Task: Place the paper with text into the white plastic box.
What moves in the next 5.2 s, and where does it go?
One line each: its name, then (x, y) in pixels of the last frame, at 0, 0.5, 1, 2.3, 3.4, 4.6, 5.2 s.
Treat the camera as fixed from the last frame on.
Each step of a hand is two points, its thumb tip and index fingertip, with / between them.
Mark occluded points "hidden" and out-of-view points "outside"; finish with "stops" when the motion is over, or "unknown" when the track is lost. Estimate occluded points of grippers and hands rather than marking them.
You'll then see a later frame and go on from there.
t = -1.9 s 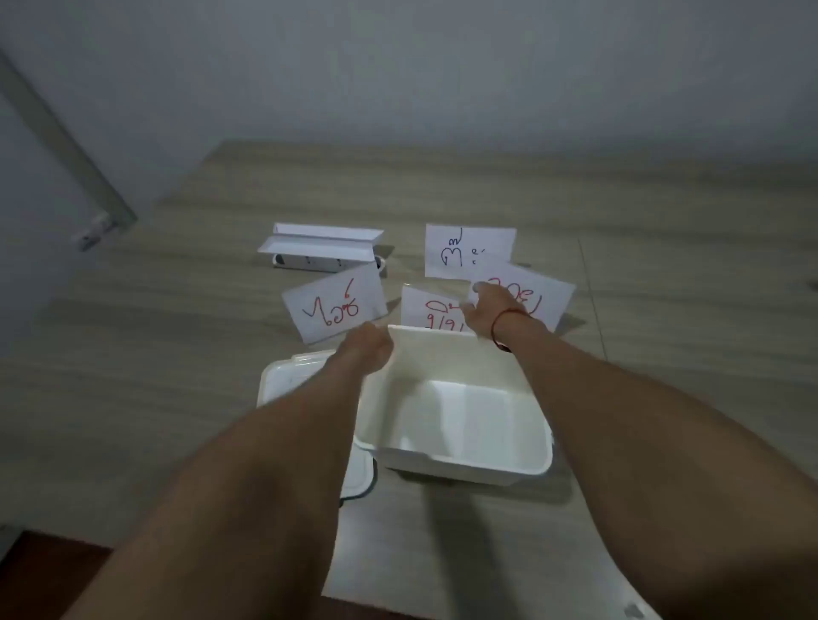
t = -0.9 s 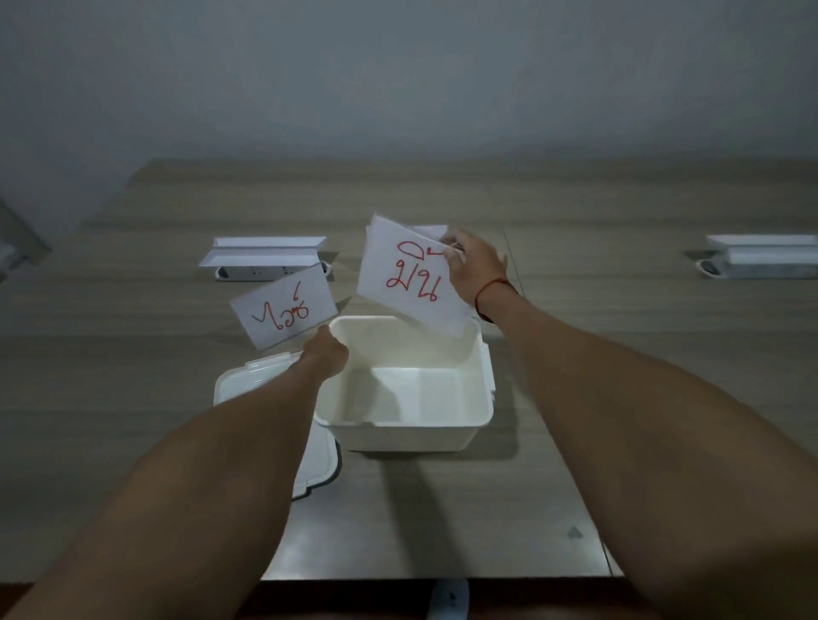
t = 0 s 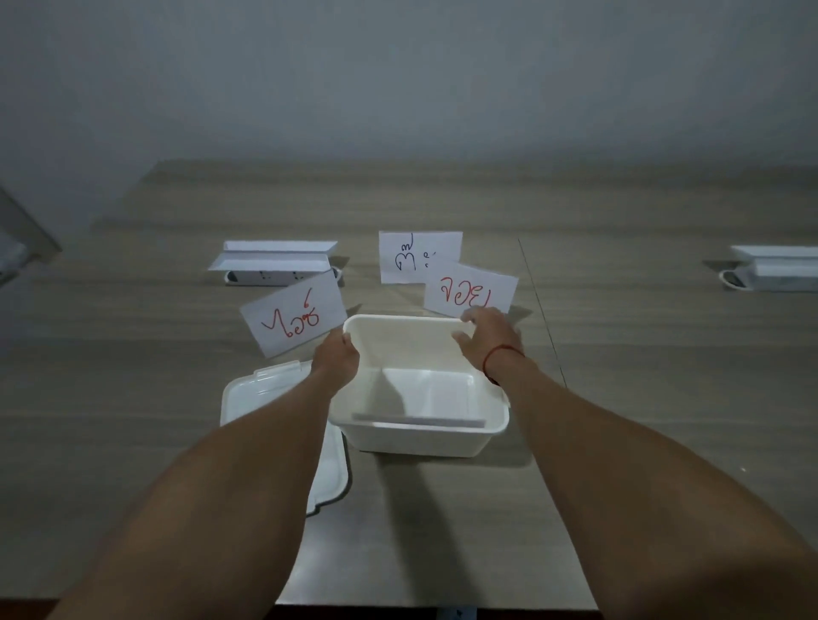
white card with red text จอย: (469, 293) (456, 275) (450, 265) hidden hidden hidden hidden
white card with red text ไอซ์: (294, 314) (294, 314) (294, 314) (292, 310) (320, 238) hidden hidden
white plastic box: (419, 385) (433, 337) (434, 335) (414, 339) (397, 326) (395, 330) (394, 298)
left hand: (344, 332)/(346, 340) (359, 294)/(359, 310) (361, 292)/(361, 309) (308, 292)/(303, 295) (314, 199)/(306, 209) (385, 303)/(372, 336) (333, 282)/(326, 284)
right hand: (455, 333)/(461, 322) (476, 266)/(479, 268) (473, 250)/(467, 249) (423, 292)/(420, 280) (450, 294)/(460, 267) (463, 318)/(472, 313) (452, 258)/(462, 271)

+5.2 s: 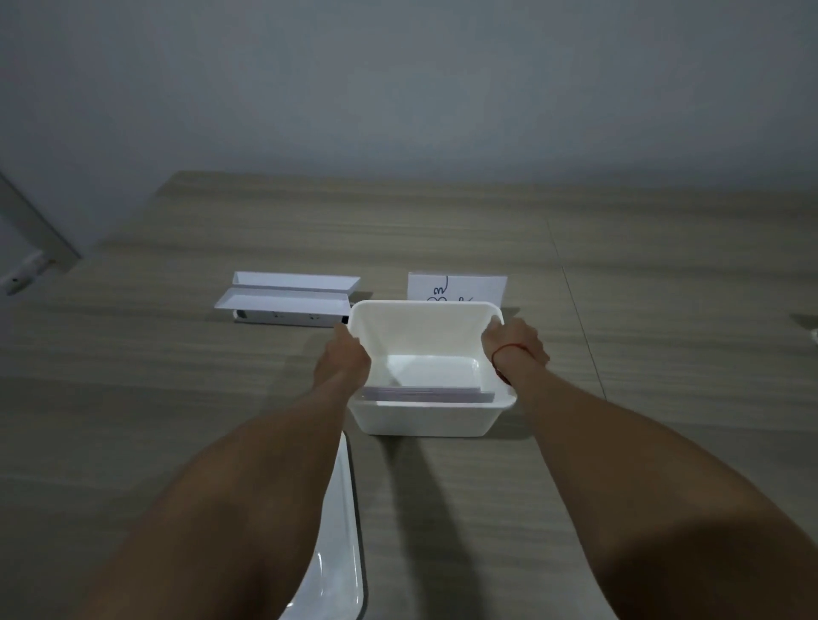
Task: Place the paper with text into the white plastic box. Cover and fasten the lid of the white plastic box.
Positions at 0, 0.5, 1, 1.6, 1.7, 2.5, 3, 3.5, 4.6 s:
white card with dark blue text: (456, 290) (439, 293) (461, 250) (453, 387) (449, 384) hidden hidden hidden hidden
white plastic box: (428, 367) (426, 355) (434, 365) (450, 381) (451, 381) (442, 409) stops
white plastic lid with handle: (332, 543) (332, 543) (332, 543) (332, 543) (332, 543) (332, 543) (290, 535) (151, 372) (408, 307)
left hand: (354, 339)/(346, 337) (358, 315)/(348, 330) (356, 325)/(353, 331) (365, 332)/(366, 329) (366, 334)/(366, 330) (207, 411)/(193, 430) (246, 515)/(207, 525) (124, 404)/(108, 379) (299, 303)/(284, 301)
right hand: (499, 318)/(509, 330) (462, 287)/(461, 281) (485, 227)/(470, 210) (457, 371)/(453, 378) (449, 391)/(451, 392) (283, 398)/(307, 371) (322, 496)/(355, 494) (222, 259)/(266, 302) (475, 295)/(488, 290)

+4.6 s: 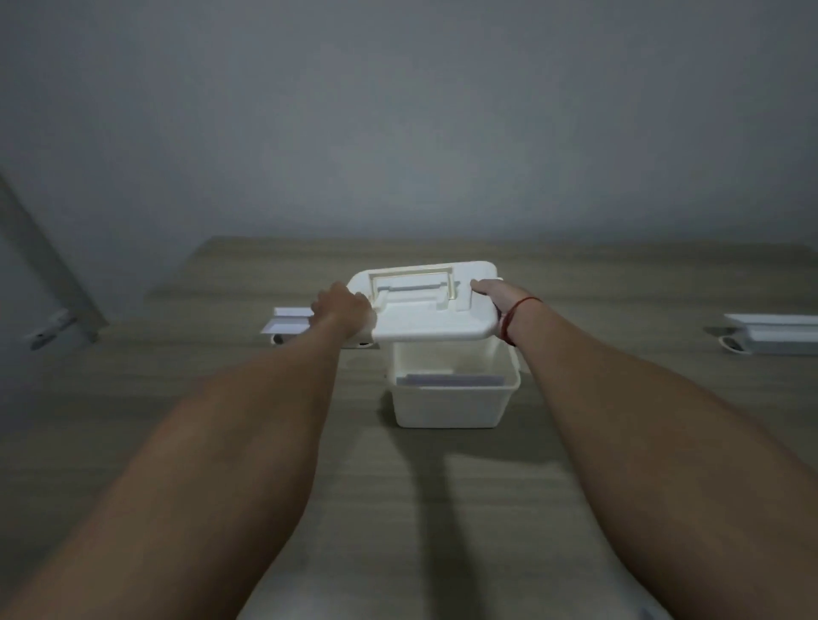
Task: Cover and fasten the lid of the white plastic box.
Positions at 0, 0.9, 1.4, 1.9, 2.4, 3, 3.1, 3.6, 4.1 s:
white plastic lid with handle: (423, 302) (453, 346) (452, 351) (450, 352) (451, 351) (454, 349) (453, 349) (453, 351) (445, 335)
left hand: (358, 298)/(342, 302) (391, 346)/(382, 354) (393, 343)/(379, 355) (397, 342)/(370, 357) (392, 338)/(385, 355) (394, 336)/(385, 335) (396, 329)/(387, 339) (425, 349)/(383, 339) (419, 332)/(377, 322)
right hand: (464, 292)/(472, 296) (501, 323)/(510, 335) (499, 336)/(510, 345) (494, 337)/(501, 358) (498, 337)/(516, 357) (509, 339)/(513, 346) (510, 335)/(516, 343) (481, 346)/(513, 348) (477, 333)/(502, 336)

